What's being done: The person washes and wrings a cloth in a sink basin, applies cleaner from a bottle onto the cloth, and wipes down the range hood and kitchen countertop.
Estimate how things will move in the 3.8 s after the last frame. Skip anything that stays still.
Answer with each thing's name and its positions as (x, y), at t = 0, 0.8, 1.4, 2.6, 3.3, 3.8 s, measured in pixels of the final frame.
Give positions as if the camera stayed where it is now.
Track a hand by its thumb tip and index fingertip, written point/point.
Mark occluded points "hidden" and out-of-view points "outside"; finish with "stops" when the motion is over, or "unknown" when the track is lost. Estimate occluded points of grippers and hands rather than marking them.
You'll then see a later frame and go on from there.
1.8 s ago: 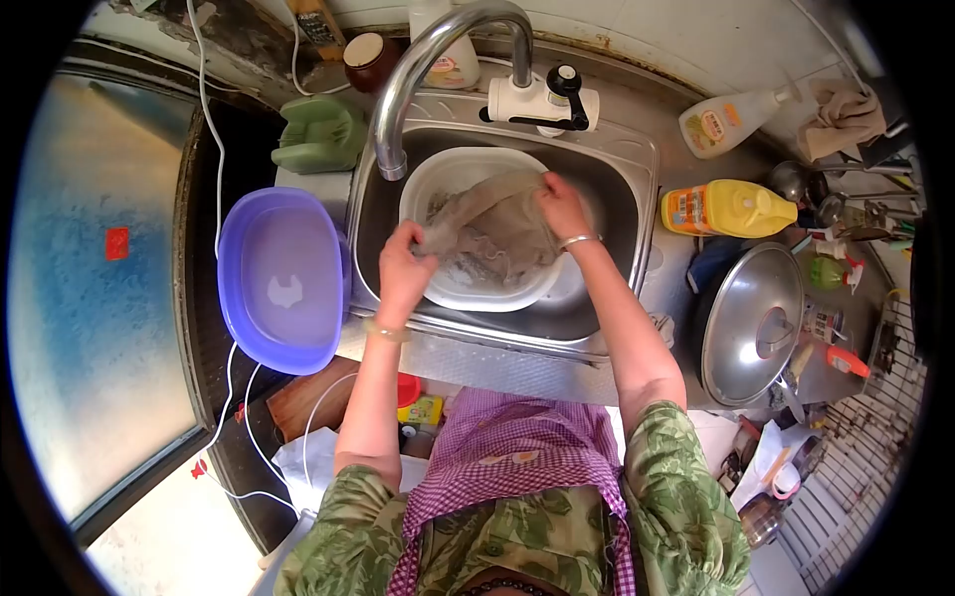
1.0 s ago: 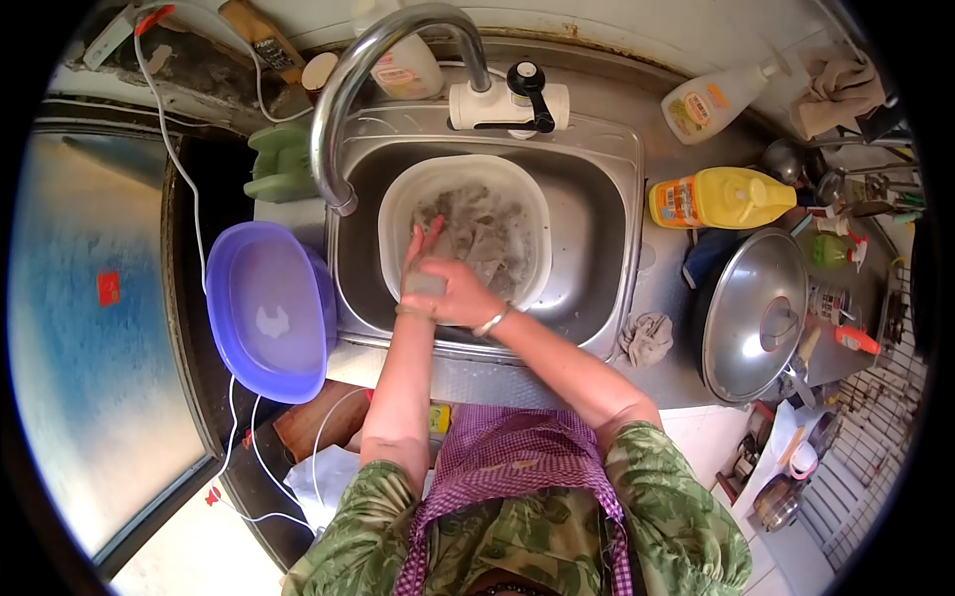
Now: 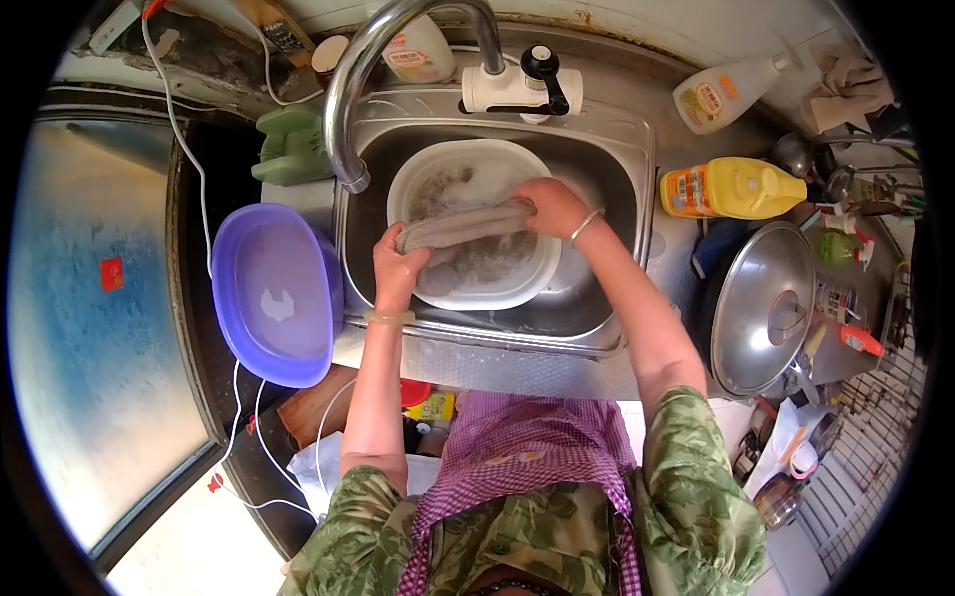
grey cleaning cloth: (466, 228) (457, 221) (443, 236) (449, 245) (489, 235) (467, 297)
left hand: (426, 249)/(421, 228) (407, 222)/(414, 210) (412, 211)/(450, 196) (430, 219)/(464, 210) (448, 234)/(451, 219) (440, 262)/(478, 255)
right hand: (531, 220)/(516, 196) (493, 228)/(502, 196) (423, 295)/(428, 276) (422, 313)/(428, 275) (496, 248)/(509, 208) (460, 292)/(479, 251)

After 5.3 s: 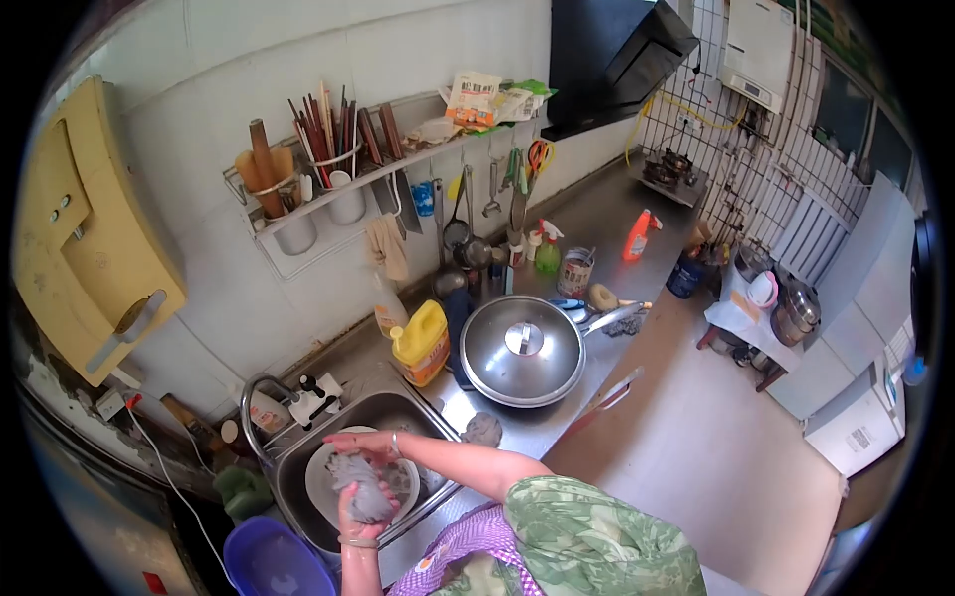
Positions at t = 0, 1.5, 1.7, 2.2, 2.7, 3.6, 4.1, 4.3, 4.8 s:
grey cleaning cloth: (363, 487) (359, 482) (355, 475) (329, 495) (333, 497) (373, 507) (433, 458) (529, 391) (726, 344)
left hand: (354, 484)/(376, 473) (370, 468)/(373, 464) (370, 471)/(370, 465) (312, 512)/(342, 484) (360, 496)/(352, 480) (390, 497)/(384, 495) (439, 477)/(429, 459) (515, 416)/(519, 407) (728, 354)/(721, 342)
right hand: (334, 450)/(326, 447) (323, 475)/(328, 465) (321, 469)/(325, 461) (311, 468)/(298, 465) (287, 495)/(294, 489) (339, 497)/(341, 487) (434, 441)/(421, 441) (558, 367)/(539, 364) (757, 339)/(742, 338)

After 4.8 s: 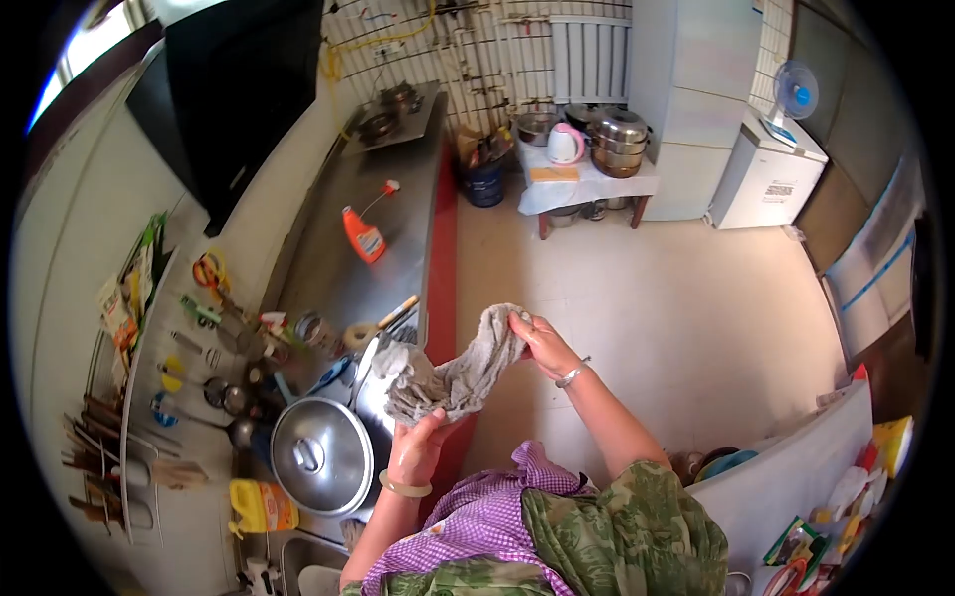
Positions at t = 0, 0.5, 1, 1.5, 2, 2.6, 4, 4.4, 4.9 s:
grey cleaning cloth: (452, 375) (556, 319) (517, 303) (545, 280) (587, 243) (579, 256) (603, 259) (577, 250) (489, 233)
left hand: (442, 413)/(437, 385) (503, 347)/(490, 334) (504, 300)/(507, 299) (527, 250)/(535, 254) (527, 231)/(538, 221) (532, 233)/(545, 247) (569, 253)/(576, 244) (539, 222)/(549, 250) (453, 219)/(444, 245)
right hand: (512, 313)/(494, 319) (612, 281)/(593, 282) (525, 282)/(524, 282) (562, 247)/(564, 258) (618, 233)/(617, 243) (611, 232)/(608, 241) (652, 248)/(638, 242) (634, 247)/(624, 235) (545, 219)/(546, 214)

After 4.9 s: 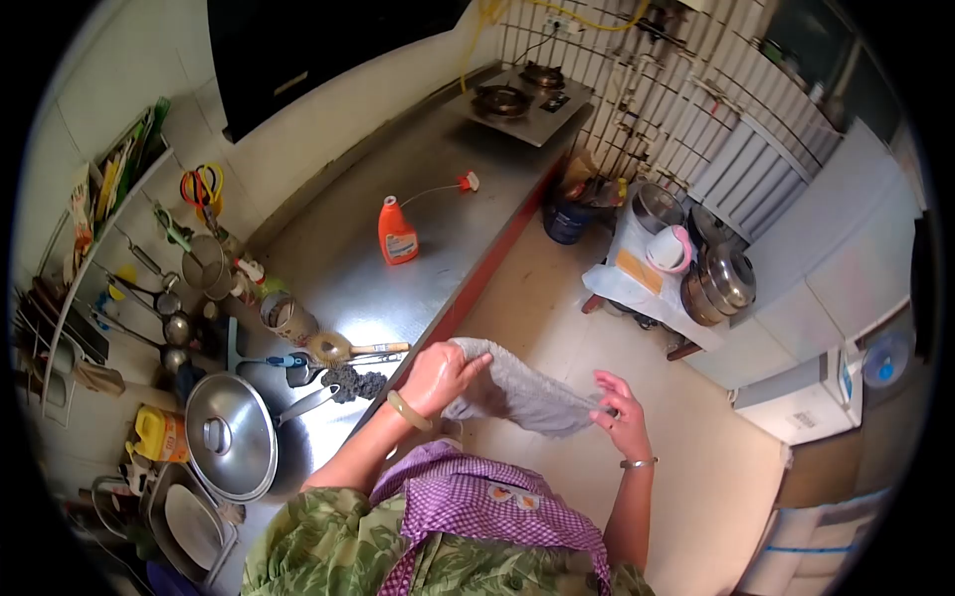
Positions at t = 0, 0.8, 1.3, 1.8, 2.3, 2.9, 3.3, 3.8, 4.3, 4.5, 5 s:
grey cleaning cloth: (519, 393) (378, 294) (392, 271) (351, 205) (360, 201) (357, 209) (349, 173) (324, 43) (323, 34) (316, 26) (319, 45)
orange cleaner bottle: (397, 234) (397, 234) (394, 234) (402, 185) (407, 176) (406, 174) (426, 193) (430, 189) (430, 197) stops
left hand: (488, 360)/(457, 376) (377, 283)/(377, 279) (406, 262)/(387, 257) (371, 189)/(364, 182) (367, 176)/(365, 177) (360, 182)/(359, 184) (353, 161)/(348, 161) (352, 17)/(337, 12) (340, 18)/(330, 11) (329, 8)/(316, 3) (339, 37)/(325, 32)
right hand: (591, 412)/(598, 405) (432, 257)/(432, 248) (405, 245)/(398, 214) (415, 187)/(398, 172) (424, 165)/(406, 163) (421, 167)/(402, 163) (424, 199)/(417, 185) (433, 189)/(426, 177) (452, 197)/(442, 178) (461, 180)/(452, 157) (443, 200)/(435, 184)

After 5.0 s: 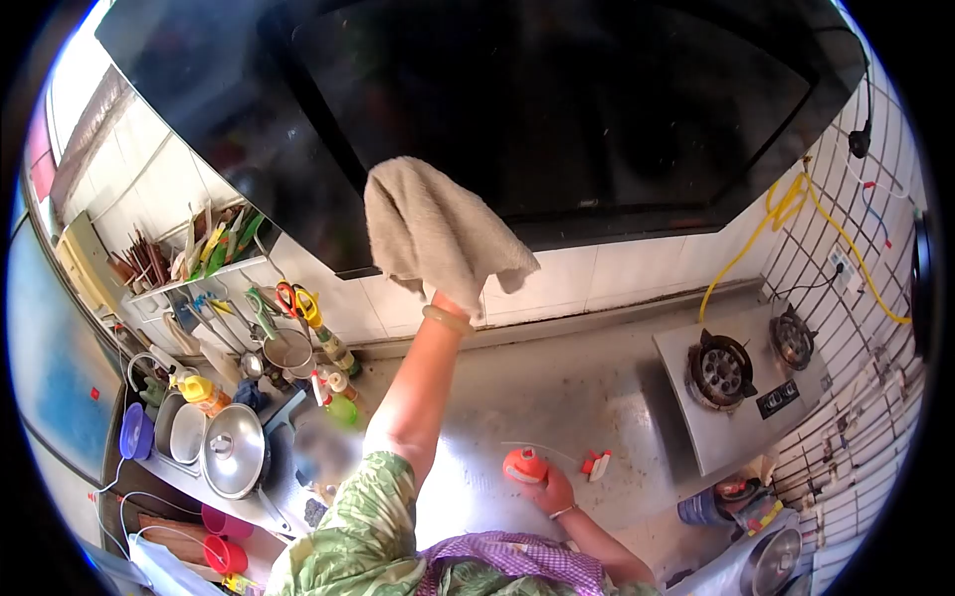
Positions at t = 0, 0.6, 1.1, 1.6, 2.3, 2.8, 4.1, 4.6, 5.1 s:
grey cleaning cloth: (440, 234) (428, 398) (415, 458) (340, 554) hidden hidden hidden hidden hidden
orange cleaner bottle: (524, 468) (572, 449) (541, 435) (452, 473) outside hidden hidden hidden hidden
left hand: (480, 228)/(462, 210) (438, 389)/(437, 370) (437, 447)/(443, 431) (355, 528)/(354, 511) unknown
right hand: (521, 489)/(535, 463) (575, 477)/(591, 451) (538, 470)/(548, 442) (456, 506)/(447, 467) outside unknown

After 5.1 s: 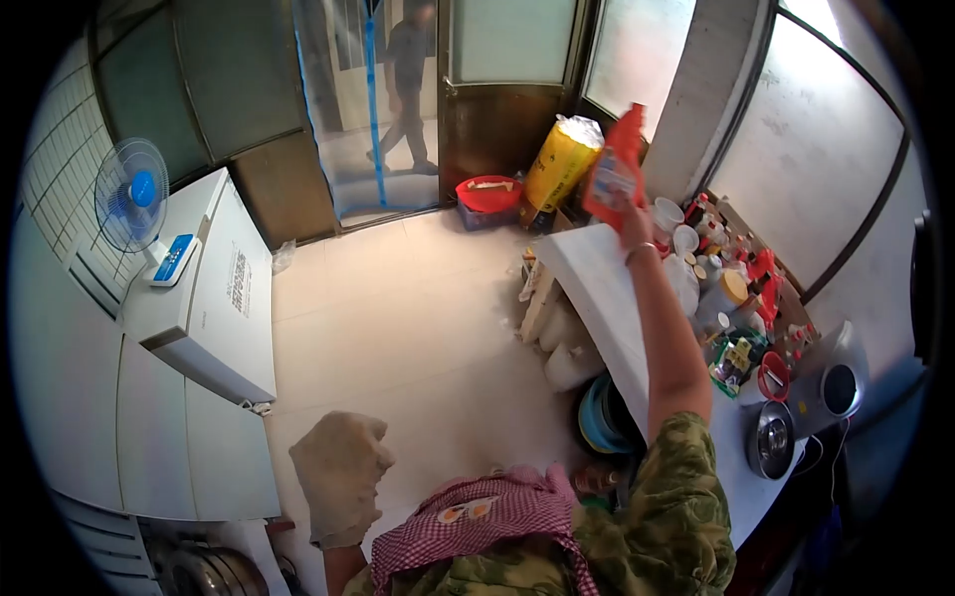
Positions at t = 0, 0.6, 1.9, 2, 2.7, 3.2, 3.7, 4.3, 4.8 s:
grey cleaning cloth: (340, 474) (354, 463) outside hidden hidden hidden hidden hidden hidden
orange cleaner bottle: (616, 171) (549, 239) outside hidden hidden hidden hidden hidden hidden
left hand: (371, 458)/(365, 441) (388, 449)/(383, 432) unknown
right hand: (615, 186)/(618, 180) (548, 255)/(545, 238) unknown

